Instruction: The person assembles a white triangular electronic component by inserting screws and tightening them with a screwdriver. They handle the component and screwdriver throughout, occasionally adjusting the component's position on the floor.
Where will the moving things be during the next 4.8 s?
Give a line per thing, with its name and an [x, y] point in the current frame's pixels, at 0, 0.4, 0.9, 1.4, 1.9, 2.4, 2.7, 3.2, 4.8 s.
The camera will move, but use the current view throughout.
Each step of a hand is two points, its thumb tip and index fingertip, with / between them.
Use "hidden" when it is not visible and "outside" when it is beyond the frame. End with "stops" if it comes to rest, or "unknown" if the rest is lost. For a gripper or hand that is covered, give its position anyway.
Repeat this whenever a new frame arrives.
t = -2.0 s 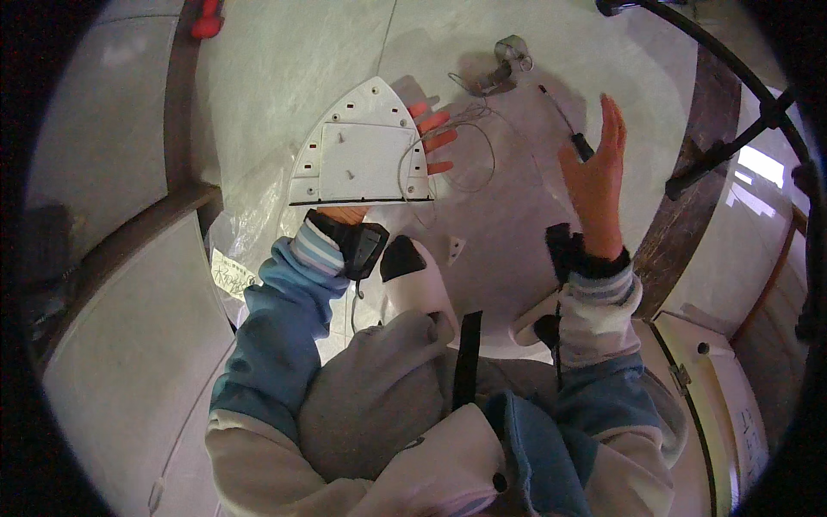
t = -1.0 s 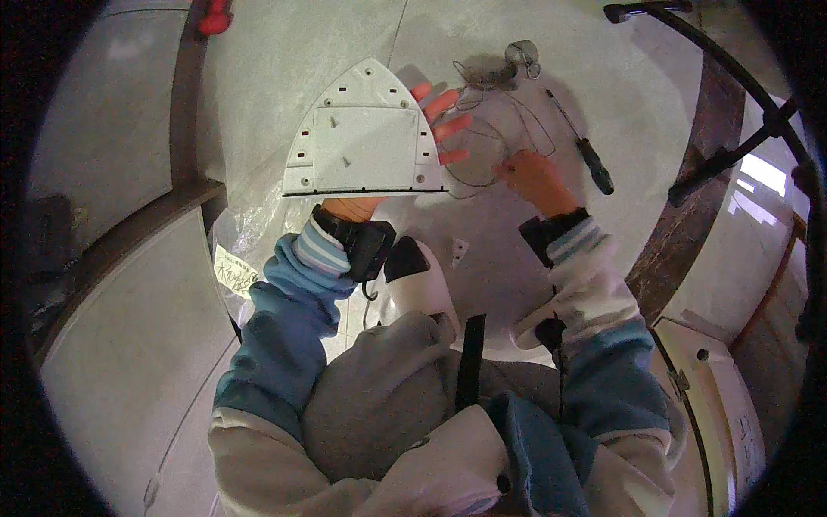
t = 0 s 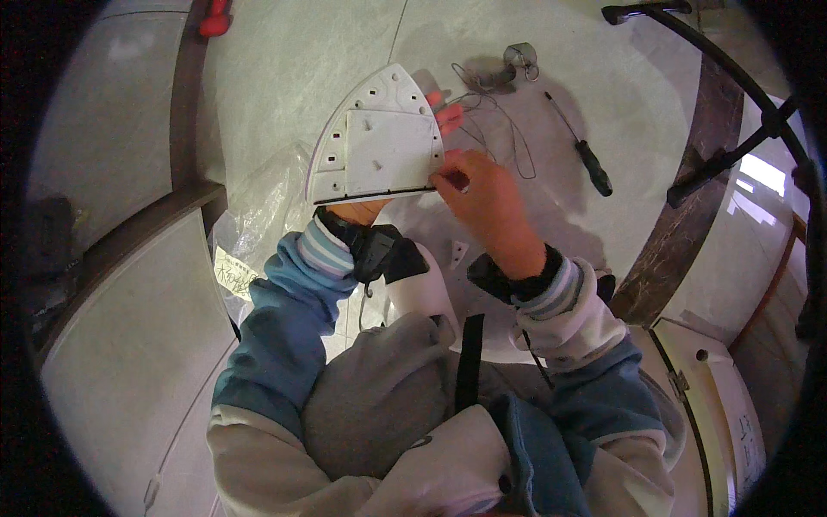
white triangular plate: [379, 141] [382, 140] [422, 113] [363, 91] [350, 75] [350, 74] [348, 75] [353, 75] [362, 77]
black-handled screwdriver: [583, 147] [583, 147] [583, 147] [581, 144] [499, 172] [443, 198] [448, 192] [458, 179] [455, 167]
left hand: [360, 100]/[423, 86] [376, 102]/[432, 94] [409, 190]/[414, 138] [384, 111]/[403, 95] [381, 98]/[372, 81] [384, 98]/[373, 85] [382, 95]/[377, 86] [380, 96]/[385, 82] [395, 105]/[376, 86]
right hand: [435, 181]/[445, 173] [445, 153]/[458, 153] [458, 129]/[447, 129] [571, 141]/[587, 136] [493, 182]/[499, 158] [444, 216]/[442, 171] [451, 212]/[447, 168] [460, 209]/[450, 164] [462, 189]/[477, 181]

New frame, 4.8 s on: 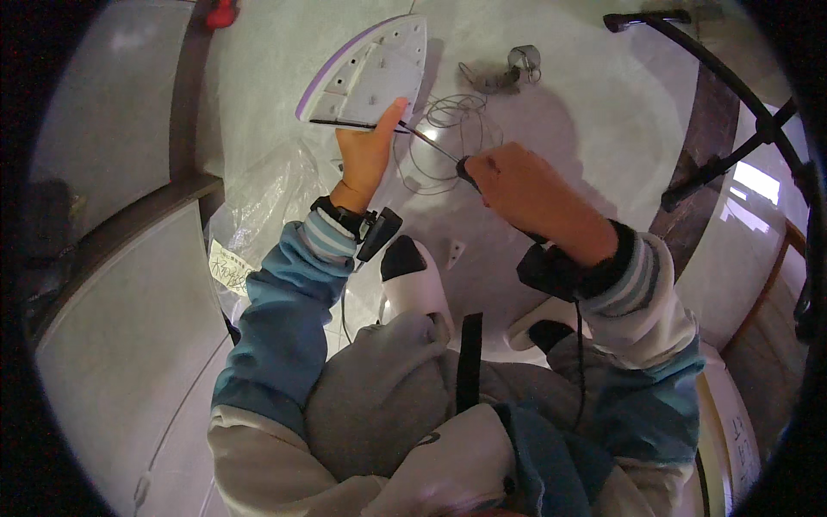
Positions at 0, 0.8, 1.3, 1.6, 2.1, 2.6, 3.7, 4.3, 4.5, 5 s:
white triangular plate: [371, 75] [352, 69] [341, 69] [338, 68] [355, 65] [281, 46] [367, 46] [396, 64] [395, 69] [402, 75]
black-handled screwdriver: [464, 167] [462, 159] [459, 150] [455, 153] [460, 155] [583, 148] [573, 163] stops
coiled wire with gray strap: [463, 123] [463, 123] [463, 123] [463, 123] [463, 123] [445, 90] [461, 93] [461, 107] [450, 110] [448, 115]
left hand: [403, 104]/[384, 85] [389, 96]/[372, 79] [379, 92]/[365, 81] [374, 88]/[363, 79] [393, 87]/[382, 82] [317, 56]/[305, 53] [403, 74]/[392, 66] [431, 96]/[424, 84] [432, 100]/[428, 90] [439, 108]/[434, 101]
right hand: [467, 189]/[481, 182] [479, 169]/[472, 187] [487, 166]/[478, 167] [469, 181]/[469, 177] [472, 182]/[481, 173] [580, 164]/[593, 157] [566, 177]/[582, 173] [446, 134]/[453, 126] [441, 133]/[449, 127] [441, 132]/[448, 132]

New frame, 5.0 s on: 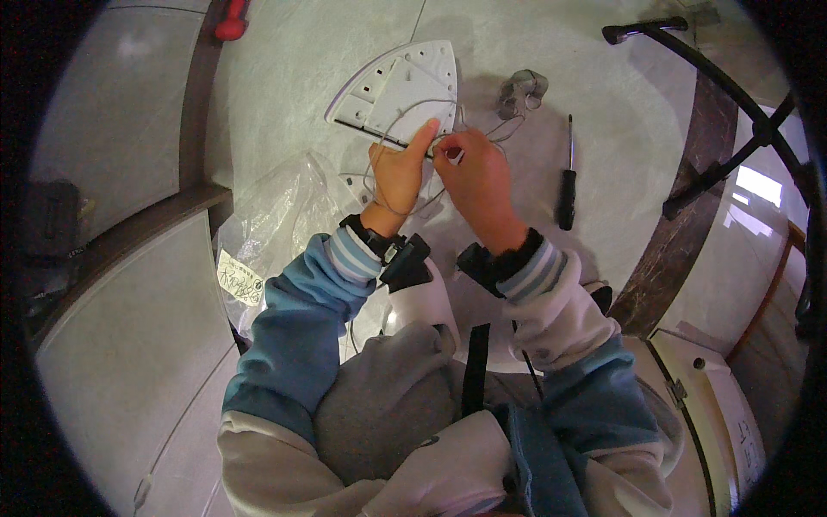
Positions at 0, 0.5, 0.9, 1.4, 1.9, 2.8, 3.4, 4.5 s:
white triangular plate: [401, 96] [408, 103] [425, 117] [420, 114] [416, 104] [412, 100] [378, 100] [354, 84]
coiled wire with gray strap: [439, 140] [442, 145] [449, 156] [445, 155] [461, 159] [465, 145] [481, 141] [494, 80]
left hand: [436, 128]/[432, 120] [438, 133]/[434, 127] [448, 149]/[449, 136] [441, 146]/[440, 130] [443, 135]/[440, 119] [433, 124]/[430, 109] [398, 121]/[398, 111] [366, 109]/[383, 90]
right hand: [439, 150]/[445, 150] [455, 157]/[459, 154] [449, 128]/[457, 123] [478, 131]/[486, 118] [475, 150]/[495, 140] [482, 178]/[477, 142] [589, 129]/[590, 116] [531, 116]/[525, 106]

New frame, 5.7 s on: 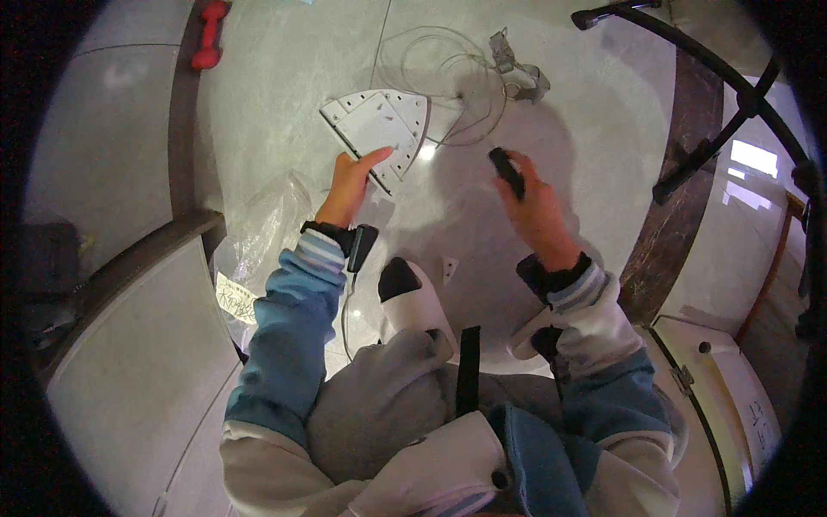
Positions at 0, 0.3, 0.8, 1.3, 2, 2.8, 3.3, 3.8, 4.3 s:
white triangular plate: [380, 132] [376, 135] [374, 142] [378, 141] [383, 139] [373, 170] [382, 133] [380, 129] [387, 136]
black-handled screwdriver: [499, 158] [558, 130] [420, 115] [408, 138] [427, 140] [574, 101] [487, 91] [437, 154] [461, 81]
coiled wire with gray strap: [452, 85] [444, 94] [434, 99] [436, 105] [437, 123] [432, 180] [435, 127] [430, 120] [429, 102]
left hand: [385, 153]/[386, 144] [381, 153]/[383, 151] [387, 157]/[388, 147] [387, 158]/[389, 151] [381, 162]/[385, 138] [354, 184]/[365, 173] [369, 146]/[382, 145] [374, 144]/[387, 137] [382, 144]/[393, 142]
right hand: [503, 181]/[516, 157] [542, 151]/[559, 129] [428, 158]/[440, 122] [429, 172]/[430, 129] [456, 188]/[444, 131] [603, 152]/[575, 129] [491, 142]/[481, 118] [426, 192]/[423, 164] [456, 109]/[463, 119]

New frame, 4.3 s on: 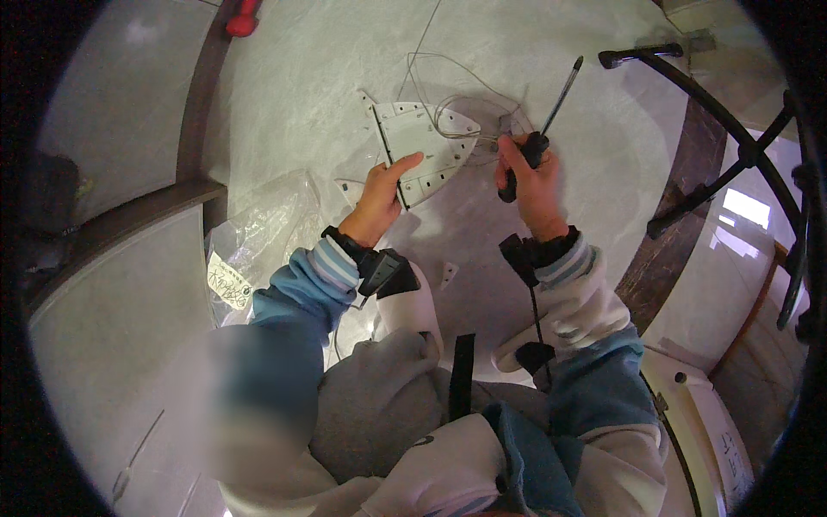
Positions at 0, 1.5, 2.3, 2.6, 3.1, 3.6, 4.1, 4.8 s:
white triangular plate: [421, 147] [397, 124] [396, 131] [399, 133] [401, 134] [408, 117] [438, 108] [446, 106]
black-handled screwdriver: [538, 141] [637, 108] [517, 178] [494, 191] [495, 195] [588, 177] [621, 180] [534, 160]
coiled wire with gray strap: [472, 123] [478, 177] [478, 177] [478, 177] [478, 177] [478, 177] [478, 177] [462, 189]
left hand: [416, 156]/[425, 154] [383, 138]/[398, 133] [392, 145]/[396, 139] [397, 149]/[400, 141] [394, 149]/[402, 141] [405, 127]/[410, 125] [426, 127]/[408, 123] [460, 193]/[453, 183]
right hand: [504, 143]/[507, 154] [630, 128]/[639, 116] [530, 204]/[529, 172] [510, 216]/[507, 183] [505, 221]/[503, 189] [589, 202]/[588, 186] [624, 200]/[621, 184] [538, 180]/[543, 157]

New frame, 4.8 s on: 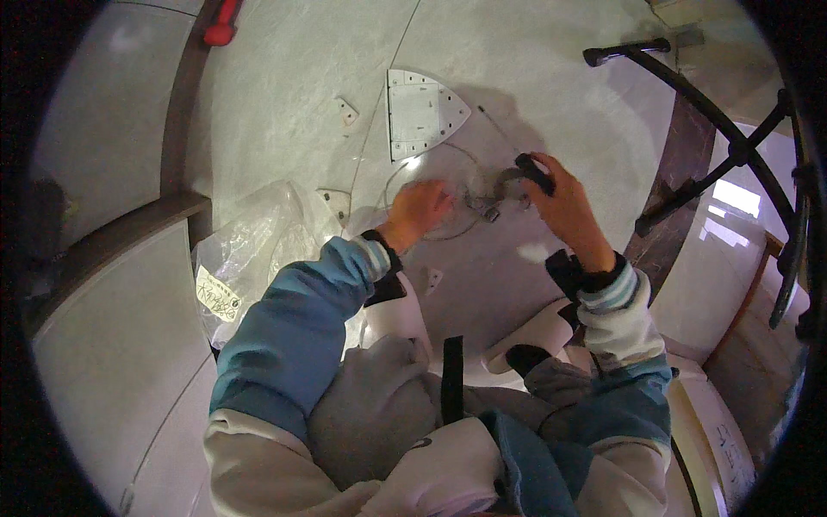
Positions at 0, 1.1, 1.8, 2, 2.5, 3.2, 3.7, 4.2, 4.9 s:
black-handled screwdriver: [523, 162] [520, 186] [510, 173] [498, 175] [492, 179] [495, 163] [484, 126] [456, 116] hidden
coiled wire with gray strap: [450, 194] [421, 199] stops
left hand: [448, 197]/[441, 187] [443, 152]/[424, 105] [440, 150]/[432, 105] [441, 152]/[455, 115] [443, 150]/[447, 109] [447, 153]/[449, 108] [451, 155]/[452, 109] [451, 153]/[452, 109] [462, 131]/[463, 120]
right hand: [528, 182]/[532, 158] [529, 204]/[532, 179] [516, 193]/[520, 168] [506, 195]/[508, 170] [496, 195]/[495, 182] [497, 177]/[498, 177] [484, 126]/[502, 138] [475, 115]/[482, 112] [444, 127]/[448, 122]

